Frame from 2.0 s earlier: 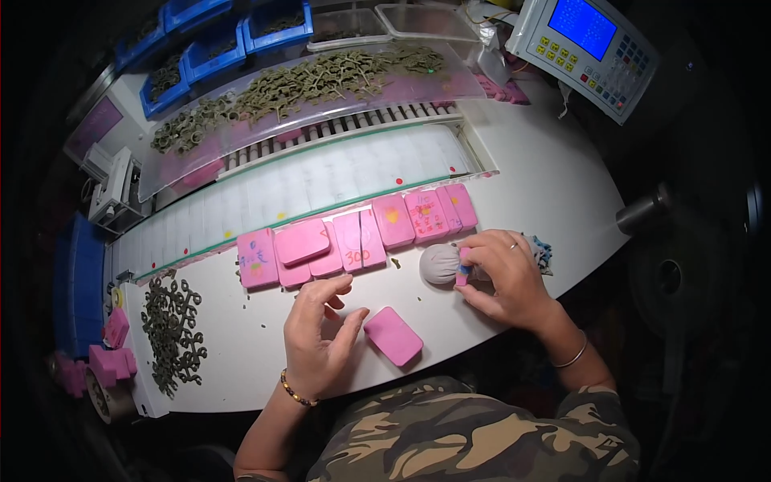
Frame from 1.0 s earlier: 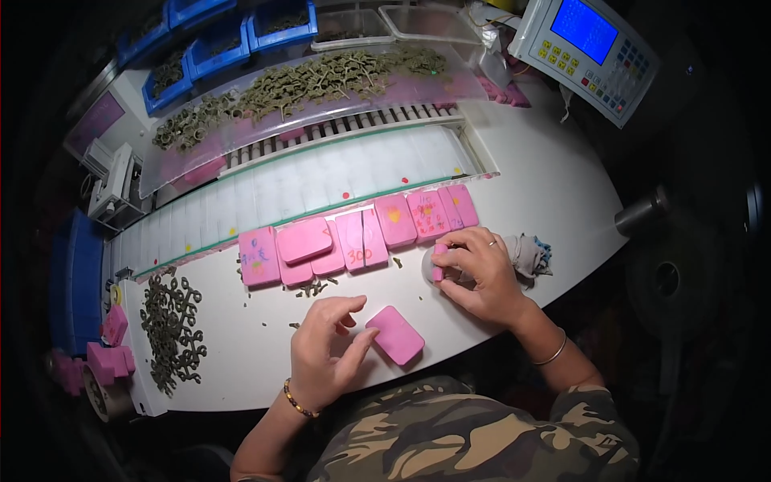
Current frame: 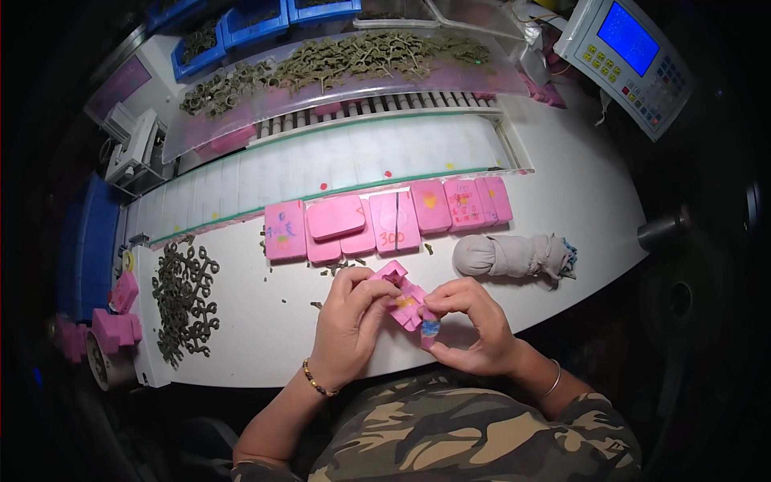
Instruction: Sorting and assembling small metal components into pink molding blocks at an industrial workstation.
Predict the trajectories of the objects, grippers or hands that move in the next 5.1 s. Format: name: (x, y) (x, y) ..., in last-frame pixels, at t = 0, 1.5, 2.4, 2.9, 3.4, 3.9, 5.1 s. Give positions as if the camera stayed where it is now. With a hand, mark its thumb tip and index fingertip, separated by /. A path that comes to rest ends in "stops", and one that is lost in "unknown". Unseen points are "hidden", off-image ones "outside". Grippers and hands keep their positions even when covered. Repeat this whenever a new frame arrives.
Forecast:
pink mold block: (401, 295) (395, 284) (196, 190) (197, 152) stops
pink mold block: (494, 200) (494, 200) (494, 200) (494, 200) (494, 200) (494, 200) (425, 263)
left hand: (390, 306)/(390, 291) (388, 301)/(370, 275) (218, 190)/(205, 181) (261, 178)/(246, 161) (344, 241)/(333, 201) (483, 232)/(474, 176) (413, 296)/(407, 295)
right hand: (431, 340)/(434, 306) (410, 304)/(411, 267) (478, 213)/(478, 176) (559, 177)/(562, 161) (539, 136)/(553, 113) (530, 143)/(541, 127) (410, 292)/(417, 229)

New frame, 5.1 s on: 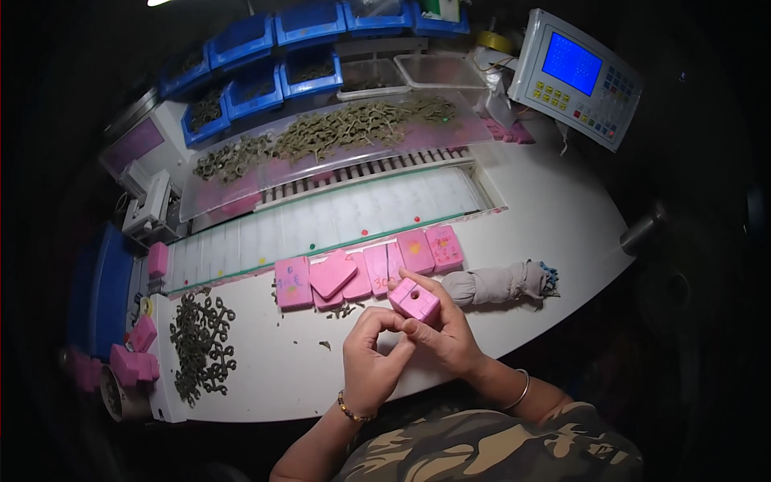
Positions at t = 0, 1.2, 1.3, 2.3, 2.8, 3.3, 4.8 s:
pink mold block: (414, 301) (400, 344) (401, 345) (405, 345) (403, 341) (409, 348) (400, 337)
gray cloth powder pouch: (498, 284) (498, 284) (498, 284) (498, 284) (498, 284) (498, 284) (462, 329)
olive green ring casting: hidden hidden hidden (410, 365) (411, 371) (385, 272) (383, 273)
pink and blue core socket: hidden hidden hidden (413, 355) (411, 366) (390, 260) (389, 263)
pink and blue core plug: hidden hidden hidden (400, 361) (387, 310) (375, 261) (374, 265)
left hand: (406, 329)/(402, 328) (385, 362)/(382, 336) (387, 362)/(383, 337) (414, 382)/(405, 327) (412, 382)/(404, 321) (414, 381)/(405, 318) (417, 373)/(403, 320)
right hand: (402, 324)/(404, 272) (419, 354)/(406, 336) (420, 355)/(406, 340) (436, 383)/(429, 371) (425, 370)/(417, 358) (398, 268)/(398, 254) (451, 366)/(423, 359)

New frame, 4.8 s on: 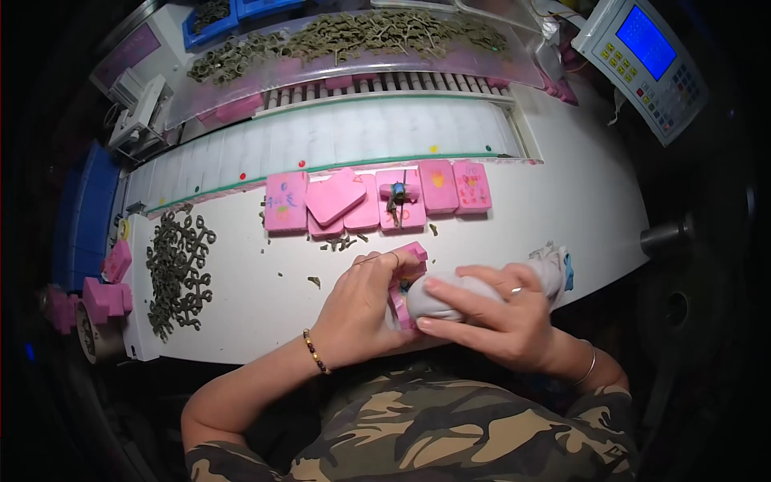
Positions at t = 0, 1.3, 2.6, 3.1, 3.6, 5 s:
pink mold block: (406, 283) (421, 298) stops
gray cloth powder pouch: (484, 290) (529, 244) stops
olive green ring casting: (398, 202) (408, 232) (404, 221) (407, 230) (410, 226) (393, 247)
pink and blue core socket: (406, 192) (427, 230) (416, 225) (413, 234) hidden (400, 256)
pink and blue core plug: (388, 192) (390, 235) hidden hidden hidden (353, 291)
left hand: (416, 328)/(413, 263) (393, 245)/(394, 230) (407, 238)/(392, 202) (407, 249)/(403, 218) (405, 254)/(405, 233) (385, 263)/(392, 228)
right hand: (460, 330)/(431, 318) (426, 237)/(422, 226) (422, 214)/(422, 222) (425, 219)/(436, 233) (414, 246)/(435, 249) (402, 275)/(403, 261)

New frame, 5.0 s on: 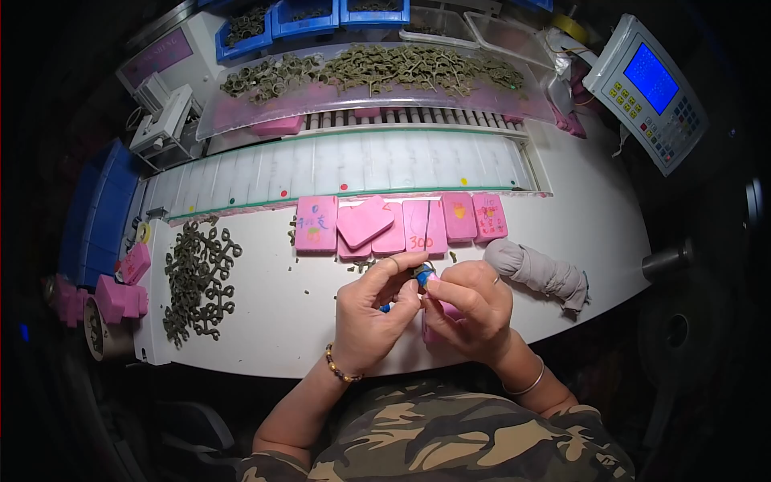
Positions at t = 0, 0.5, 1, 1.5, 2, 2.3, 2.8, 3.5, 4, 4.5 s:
olive green ring casting: (419, 271) (415, 267) (411, 271) (431, 270) (430, 278) (430, 286) (422, 288) (427, 269) (398, 223) (416, 134)
pink and blue core socket: (425, 280) (453, 302) (443, 273) (470, 273) hidden hidden hidden hidden (481, 244) (483, 271)
left hand: (412, 285)/(419, 254) (405, 271)/(416, 249) (411, 284)/(405, 234) (405, 279)/(400, 251) (409, 288)/(413, 271) (407, 291)/(411, 280) (394, 280)/(400, 263) (412, 263)/(414, 254) (387, 213)/(388, 214) (421, 111)/(406, 119)
right hand: (427, 297)/(432, 283) (472, 292)/(468, 278) (421, 281)/(413, 260) (442, 270)/(433, 259) (441, 279)/(440, 266) (437, 286)/(435, 274) (435, 287)/(424, 276) (426, 272)/(420, 265) (475, 251)/(469, 220) (478, 267)/(471, 255)

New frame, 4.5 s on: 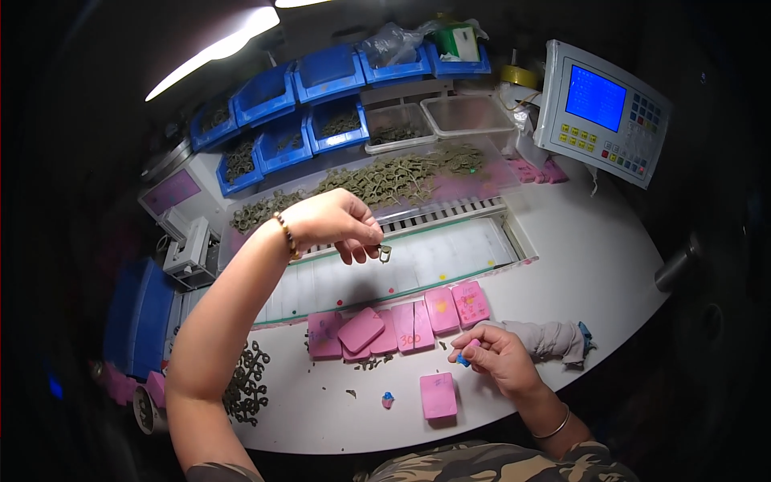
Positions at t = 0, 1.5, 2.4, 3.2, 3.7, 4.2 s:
pink and blue core socket: (467, 354) (430, 368) (418, 379) (423, 375) (487, 330) (506, 330)
pink and blue core plug: (388, 400) (394, 382) (403, 381) (417, 384) (481, 347) (503, 346)
left hand: (384, 233)/(375, 241) (396, 391)/(388, 376) (404, 389)/(401, 373) (424, 387)/(413, 375) (417, 381)/(403, 355) (393, 380)/(381, 354)
right hand: (461, 352)/(455, 342) (441, 377)/(437, 360) (428, 390)/(430, 383) (415, 398)/(414, 362) (486, 354)/(481, 324) (503, 351)/(505, 326)

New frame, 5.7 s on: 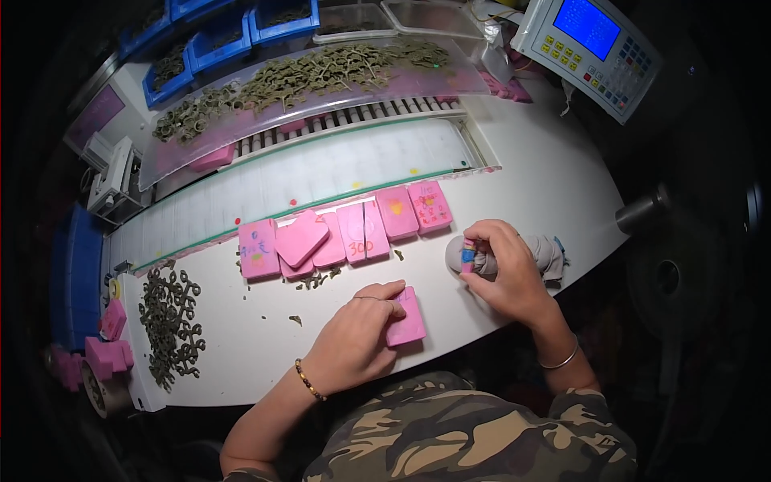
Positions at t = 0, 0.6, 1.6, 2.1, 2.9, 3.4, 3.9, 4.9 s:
pink mold block: (404, 317) (376, 298) (394, 310) (395, 307) (388, 274) (387, 300) (365, 279) (173, 204)
pink and blue core socket: (469, 251) (395, 319) (399, 312) hidden hidden hidden hidden hidden
pink and blue core plug: (466, 266) (397, 338) hidden hidden hidden hidden hidden hidden
left hand: (392, 348)/(400, 314) (356, 308)/(359, 292) (399, 332)/(385, 318) (404, 344)/(409, 328) (330, 302)/(325, 256) (367, 326)/(374, 284) (330, 309)/(292, 294) (257, 215)/(233, 187)
right hand: (470, 273)/(471, 237) (398, 349)/(393, 297) (390, 331)/(405, 289) (389, 326)/(405, 285) (392, 293)/(399, 255) (405, 317)/(403, 272) (377, 295)/(383, 250) (502, 193)/(501, 176)

